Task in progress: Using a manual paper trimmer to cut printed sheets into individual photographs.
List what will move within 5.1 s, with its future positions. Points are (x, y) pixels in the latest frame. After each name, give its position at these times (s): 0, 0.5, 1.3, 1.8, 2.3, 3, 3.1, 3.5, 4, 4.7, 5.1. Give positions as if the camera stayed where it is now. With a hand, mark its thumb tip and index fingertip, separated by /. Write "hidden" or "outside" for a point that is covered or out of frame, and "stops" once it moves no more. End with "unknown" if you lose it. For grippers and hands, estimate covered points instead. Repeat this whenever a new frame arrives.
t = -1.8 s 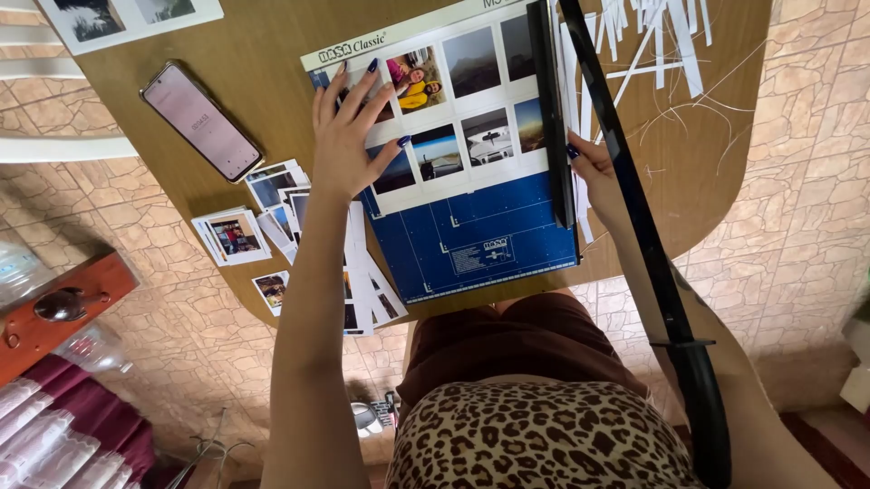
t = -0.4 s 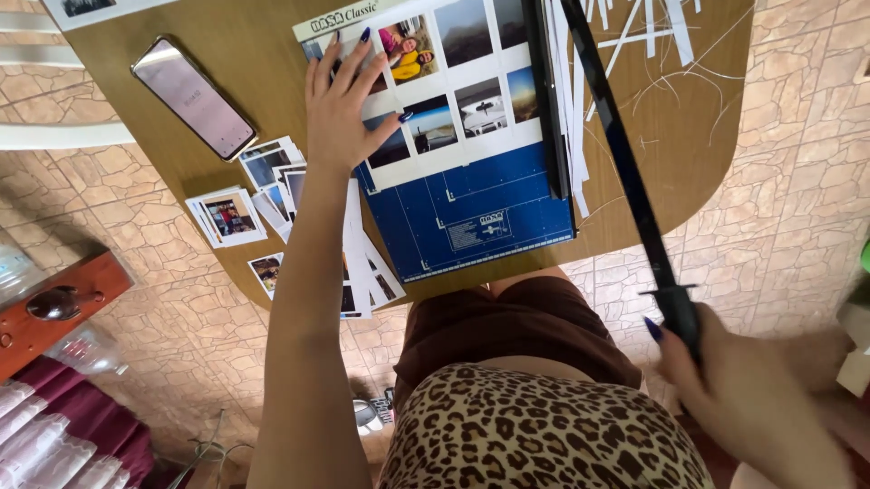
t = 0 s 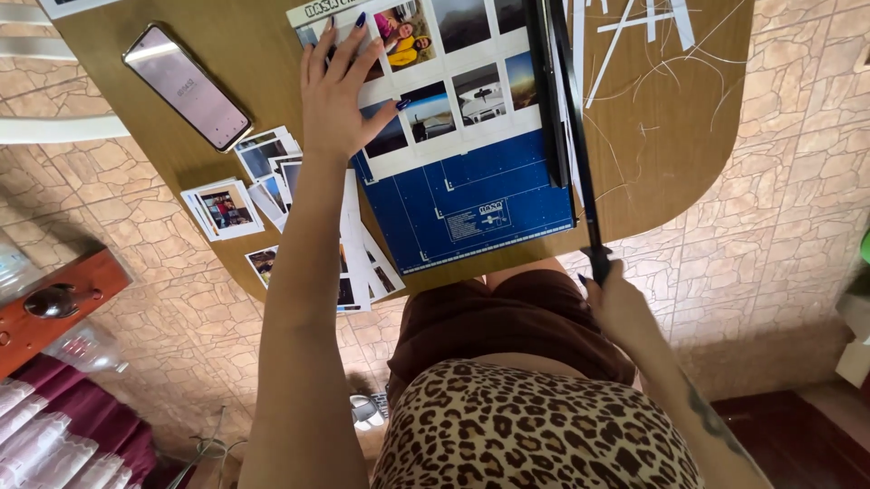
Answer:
printed sheet of eight photos: (439, 68) (435, 71) (460, 152) (442, 176) (374, 232) (355, 326) (355, 337) (351, 364) (353, 370) (299, 277) (322, 196)
black blade arm of the paper trimmer: (575, 136) (576, 131) (629, 143) stops
left hand: (398, 98)/(381, 45) (398, 102)/(381, 48) (422, 172)/(419, 120) (393, 182)/(323, 153) (281, 271)/(259, 257) (239, 322)/(223, 317) (241, 323)/(224, 319) (236, 332)/(221, 328) (231, 341)/(217, 331) (181, 335)/(164, 330) (234, 241)/(197, 230)
right hand: (589, 281)/(601, 279) (589, 285)/(597, 283) outside outside (504, 222)/(505, 192) (535, 268)/(546, 254) (539, 266)/(548, 252) (651, 269)/(599, 297) (611, 280)/(583, 286) (512, 141)/(478, 68) (448, 309)/(431, 311)

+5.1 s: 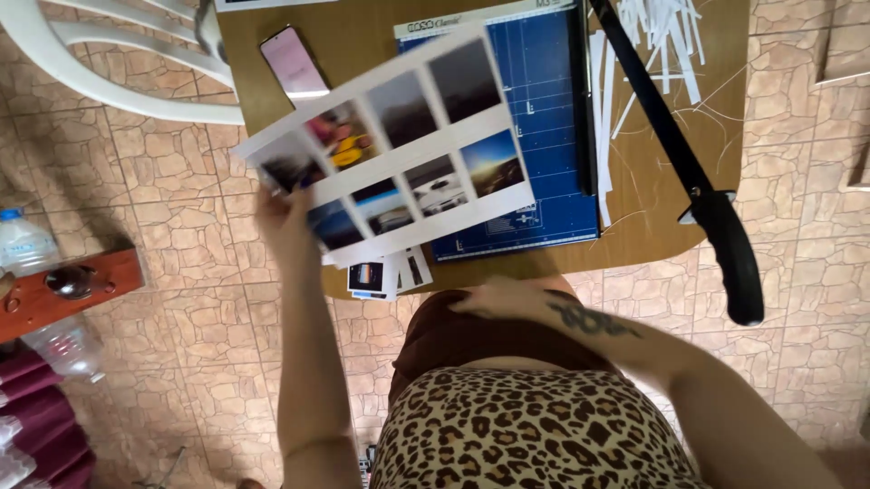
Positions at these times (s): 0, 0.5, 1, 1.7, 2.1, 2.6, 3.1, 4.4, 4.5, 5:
printed sheet of eight photos: (394, 156) (482, 147) (488, 130) (502, 138) (546, 121) (541, 120) (537, 118) (534, 122) (536, 113) (536, 114)
left hand: (313, 178)/(286, 161) (469, 167)/(424, 125) (504, 186)/(460, 155) (506, 201)/(479, 153) (529, 162)/(527, 105) (508, 123)/(508, 73) (507, 122)/(502, 72) stops
right hand: (472, 314)/(455, 313) (586, 238)/(583, 246) (549, 209)/(555, 168) (563, 257)/(568, 232) (630, 129)/(634, 122) (593, 45)/(597, 62) (586, 50)/(590, 48) (587, 87)/(598, 104) (585, 115)/(601, 134) (599, 174)/(593, 171)

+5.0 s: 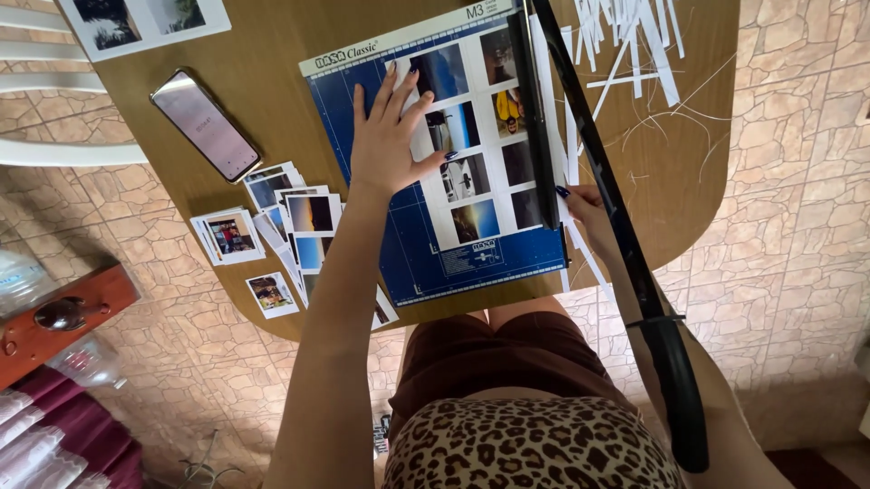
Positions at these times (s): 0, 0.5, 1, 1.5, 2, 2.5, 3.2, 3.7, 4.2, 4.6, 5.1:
right hand: (564, 192)/(559, 186) (565, 191)/(558, 186) (564, 191)/(558, 188) (563, 192)/(558, 188) (564, 191)/(559, 186) (565, 192)/(559, 186) (565, 192)/(560, 186) (589, 208)/(591, 197) (657, 276)/(641, 257) (577, 202)/(572, 190) (563, 205)/(557, 201)

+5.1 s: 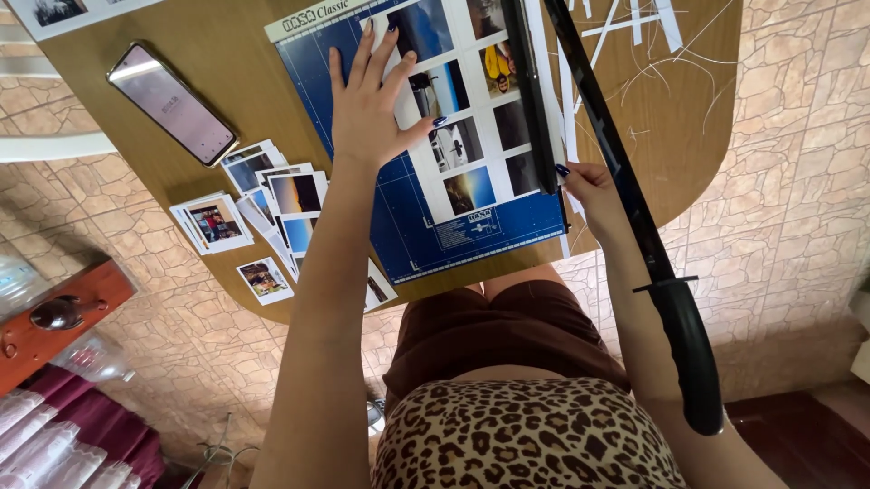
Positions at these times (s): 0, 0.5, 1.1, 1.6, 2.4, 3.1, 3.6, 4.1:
printed sheet of eight photos: (474, 99) (478, 98) (477, 96) (478, 97) (480, 97) (467, 115) (458, 187) (488, 141)
black blade arm of the paper trimmer: (624, 174) (624, 174) (598, 167) (562, 129) (563, 132) (615, 152) (611, 145) (612, 140)
left hand: (434, 114)/(417, 58) (436, 115)/(421, 59) (435, 113)/(419, 57) (440, 112)/(422, 54) (441, 113)/(423, 56) (436, 119)/(430, 61) (475, 176)/(444, 139) (492, 174)/(486, 98)
right hand: (561, 169)/(554, 165) (589, 172)/(590, 168) (636, 323)/(626, 358) (581, 273)/(578, 285) (580, 276)/(582, 287) (698, 335)/(681, 375) (689, 325)/(696, 357) (690, 321)/(685, 344)

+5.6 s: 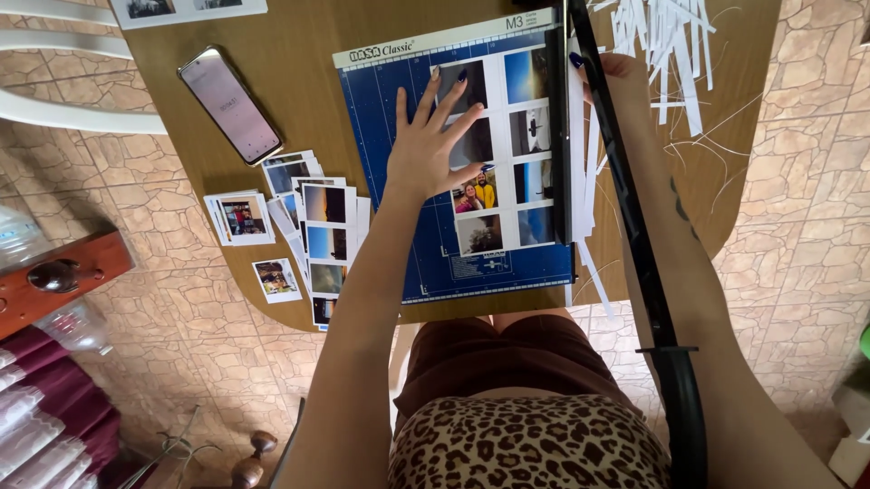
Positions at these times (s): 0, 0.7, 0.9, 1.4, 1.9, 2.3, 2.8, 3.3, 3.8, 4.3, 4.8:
right hand: (569, 53)/(576, 78) (570, 55)/(571, 67) (568, 55)/(571, 75) (570, 56)/(570, 71) (572, 61)/(570, 65) (569, 58)/(570, 71) (567, 55)/(570, 69) (578, 143)/(582, 160) (577, 213)/(571, 210) (577, 214)/(572, 211) (726, 327)/(678, 333)

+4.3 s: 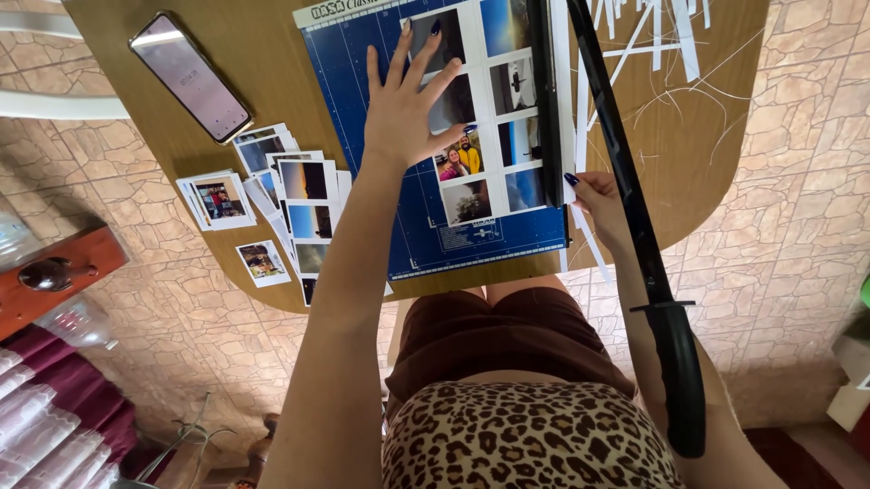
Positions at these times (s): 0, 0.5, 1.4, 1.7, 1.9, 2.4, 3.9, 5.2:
printed sheet of eight photos: (489, 109) (490, 108) (493, 107) (492, 108) (493, 106) (486, 112) (556, 102) (557, 101)
black blade arm of the paper trimmer: (627, 185) (627, 185) (579, 147) (573, 137) (571, 135) (619, 168) (624, 176) (624, 176)
left hand: (469, 124)/(464, 63) (468, 122)/(461, 63) (473, 122)/(468, 62) (473, 121)/(467, 61) (474, 120)/(467, 59) (469, 127)/(463, 65) (504, 111)/(497, 35) (506, 122)/(497, 36)
right hand: (571, 179)/(566, 175) (727, 286)/(678, 295) (585, 308)/(590, 309) (575, 286)/(580, 287) (572, 281)/(578, 282) (681, 382)/(660, 342) (618, 89)/(619, 92) (619, 90)/(618, 93)

